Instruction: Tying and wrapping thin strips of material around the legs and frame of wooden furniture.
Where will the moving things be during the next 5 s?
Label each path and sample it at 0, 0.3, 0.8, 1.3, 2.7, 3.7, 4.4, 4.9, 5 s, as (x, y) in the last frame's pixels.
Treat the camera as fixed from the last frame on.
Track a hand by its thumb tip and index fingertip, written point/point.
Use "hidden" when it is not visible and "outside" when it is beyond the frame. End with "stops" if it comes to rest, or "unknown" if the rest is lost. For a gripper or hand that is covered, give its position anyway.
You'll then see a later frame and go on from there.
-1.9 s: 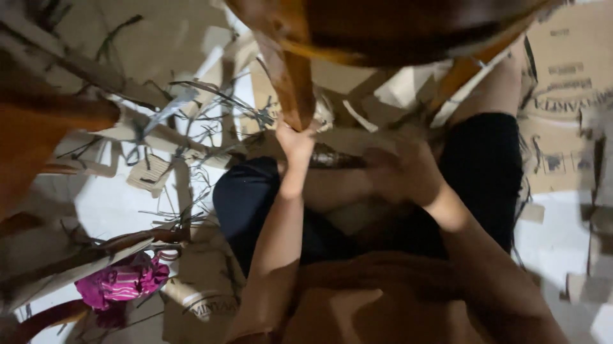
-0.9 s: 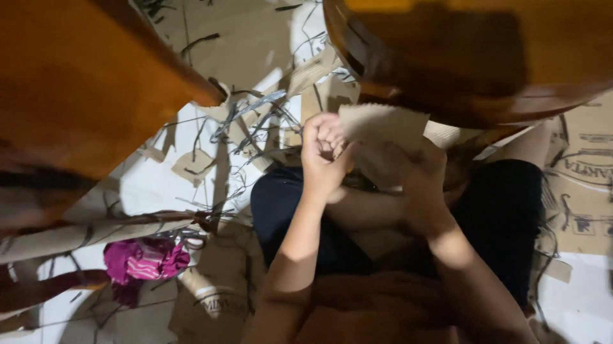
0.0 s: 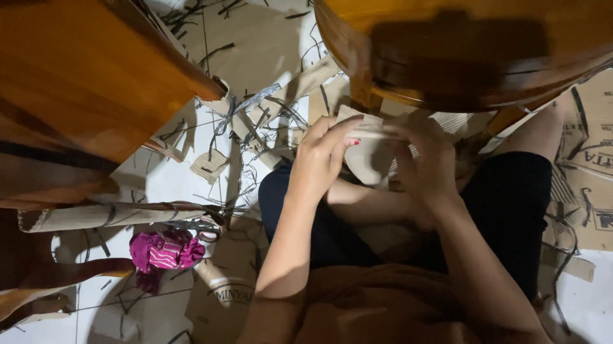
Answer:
piece of brown corrugated cardboard: (370, 148) (364, 148) (364, 131) (362, 138) (365, 142) (365, 122) stops
thin black plastic tying strip: hidden hidden hidden hidden hidden hidden hidden (383, 170) (401, 170)
left hand: (353, 138)/(359, 122) (350, 115)/(351, 111) (351, 92)/(333, 74) (328, 140)/(319, 122) (356, 124)/(361, 116) (352, 88)/(355, 89) (347, 114)/(328, 91) (333, 139)/(313, 121) (335, 142)/(316, 122)
right hand: (386, 130)/(381, 124) (379, 119)/(379, 114) (400, 106)/(419, 97) (402, 132)/(413, 128) (393, 120)/(389, 118) (399, 107)/(404, 110) (402, 129)/(398, 128) (385, 167)/(388, 166) (396, 163)/(398, 161)

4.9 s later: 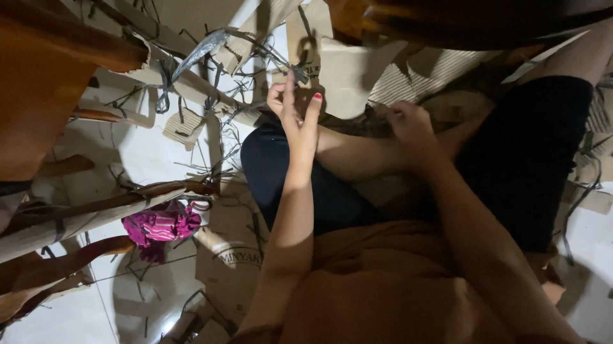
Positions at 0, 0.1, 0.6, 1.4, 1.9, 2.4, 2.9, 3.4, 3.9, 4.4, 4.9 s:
piece of brown corrugated cardboard: (351, 76) (351, 76) (351, 76) (351, 76) (351, 76) (350, 64) (350, 74) (346, 72) (338, 79) (339, 80) (315, 79)
thin black plastic tying strip: (381, 117) (403, 116) (422, 105) (408, 105) (393, 86) (445, 113) (390, 64) hidden hidden hidden (353, 65)
left hand: (317, 95)/(289, 72) (321, 97)/(293, 73) (343, 123)/(329, 116) (364, 98)/(370, 90) (353, 96)/(344, 80) (359, 66)/(320, 36) (339, 59)/(323, 51) (341, 50)/(320, 37) (342, 50)/(325, 26) (344, 52)/(317, 37) (324, 66)/(346, 87)
right hand: (384, 114)/(388, 112) (398, 108)/(399, 105) (433, 95)/(431, 90) (441, 95)/(442, 85) (430, 124)/(429, 108) (485, 89)/(479, 88) (391, 51)/(395, 47) (390, 31)/(381, 34) (384, 52)/(385, 36) (395, 34)/(392, 45) (389, 54)/(390, 41)

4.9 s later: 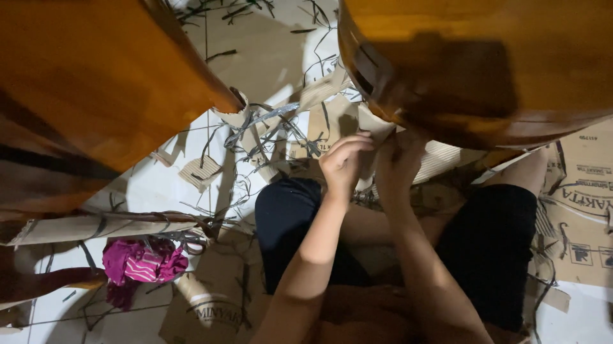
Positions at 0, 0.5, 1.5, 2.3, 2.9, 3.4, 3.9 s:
thin black plastic tying strip: (375, 140) (354, 148) (356, 137) (365, 148) (362, 138) (363, 129) (357, 137)
left hand: (360, 135)/(374, 152) (342, 151)/(344, 170) (360, 114)/(357, 108) (363, 137)/(373, 139) (371, 140)/(373, 148) (372, 126)/(364, 128) (351, 132)/(353, 135)
right hand: (398, 140)/(400, 132) (370, 147)/(363, 137) (358, 154)/(348, 151) (364, 167)/(357, 153) (368, 149)/(365, 133) (380, 138)/(369, 138) (369, 146)/(368, 147)

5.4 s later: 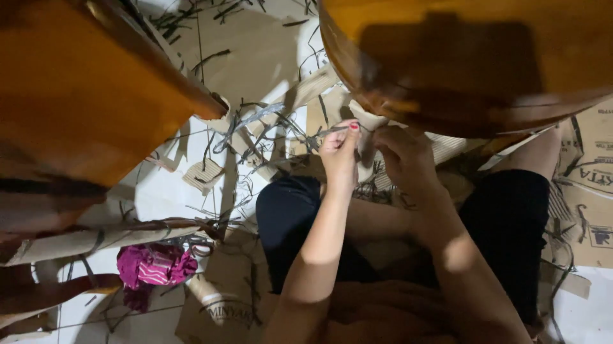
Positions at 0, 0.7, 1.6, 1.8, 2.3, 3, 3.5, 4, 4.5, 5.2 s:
thin black plastic tying strip: (343, 130) (359, 134) (355, 130) (352, 131) (347, 126) (354, 129) (364, 135) (380, 137) stops
thin black plastic tying strip: hidden hidden hidden hidden hidden hidden hidden (405, 193) (404, 207) (416, 193)
left hand: (354, 124)/(353, 124) (365, 137)/(364, 136) (358, 139)/(353, 123) (356, 138)/(345, 119) (354, 136)/(339, 129) (350, 137)/(334, 120) (346, 129)/(331, 130) (388, 193)/(378, 187) (398, 202)/(384, 202) (401, 203)/(402, 198)
right hand: (375, 139)/(369, 144) (363, 143)/(358, 148) (369, 136)/(363, 133) (369, 136)/(362, 134) (370, 134)/(361, 140) (363, 135)/(359, 140) (384, 136)/(382, 136) (435, 191)/(439, 190) (405, 215)/(416, 211) (431, 197)/(428, 191)

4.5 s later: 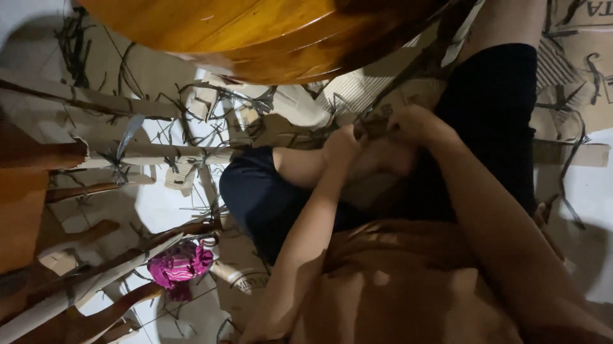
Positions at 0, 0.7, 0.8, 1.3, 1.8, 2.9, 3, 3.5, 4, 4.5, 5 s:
thin black plastic tying strip: (377, 134) (373, 120) (369, 119) (374, 112) (384, 102) (358, 113) (356, 113) (364, 117) (382, 132) (388, 130) (370, 120)
left hand: (365, 133)/(353, 137) (368, 134)/(367, 128) (350, 127)/(353, 129) (355, 119)/(359, 121) (343, 109)/(353, 112) (334, 128)/(335, 114) (336, 128)/(338, 115) (361, 140)/(361, 132) (357, 153)/(363, 151) (371, 160)/(382, 166) (359, 144)/(356, 129)
right hand: (382, 141)/(395, 131) (383, 124)/(379, 118) (381, 126)/(379, 117) (408, 103)/(408, 97) (427, 97)/(424, 96) (373, 113)/(375, 112) (362, 115)/(365, 109) (373, 93)/(375, 92) (401, 75)/(402, 68) (399, 65)/(401, 71) (385, 82)/(383, 85)

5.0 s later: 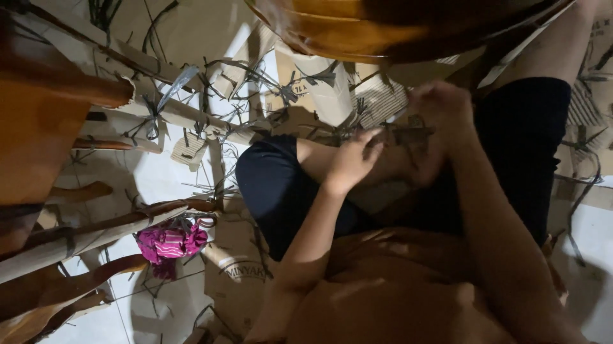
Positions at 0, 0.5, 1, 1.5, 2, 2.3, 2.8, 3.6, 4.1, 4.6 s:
thin black plastic tying strip: (400, 124) (379, 132) (384, 149) (385, 153) (382, 148) (379, 150) (372, 145) (353, 159) (393, 139) (409, 136)
left hand: (385, 146)/(382, 131) (373, 130)/(375, 128) (377, 144)/(381, 141) (377, 146)/(380, 143) (378, 146)/(377, 141) (375, 143)/(373, 143) (355, 134)/(361, 135) (247, 126)/(249, 122) (314, 151)/(325, 154) (357, 161)/(359, 162)
right hand: (425, 89)/(422, 92) (379, 131)/(380, 131) (384, 145)/(380, 134) (387, 145)/(385, 140) (384, 143)/(384, 139) (381, 140)/(382, 137) (379, 150)/(382, 140) (424, 179)/(408, 171) (464, 130)/(472, 113) (468, 110)/(472, 113)

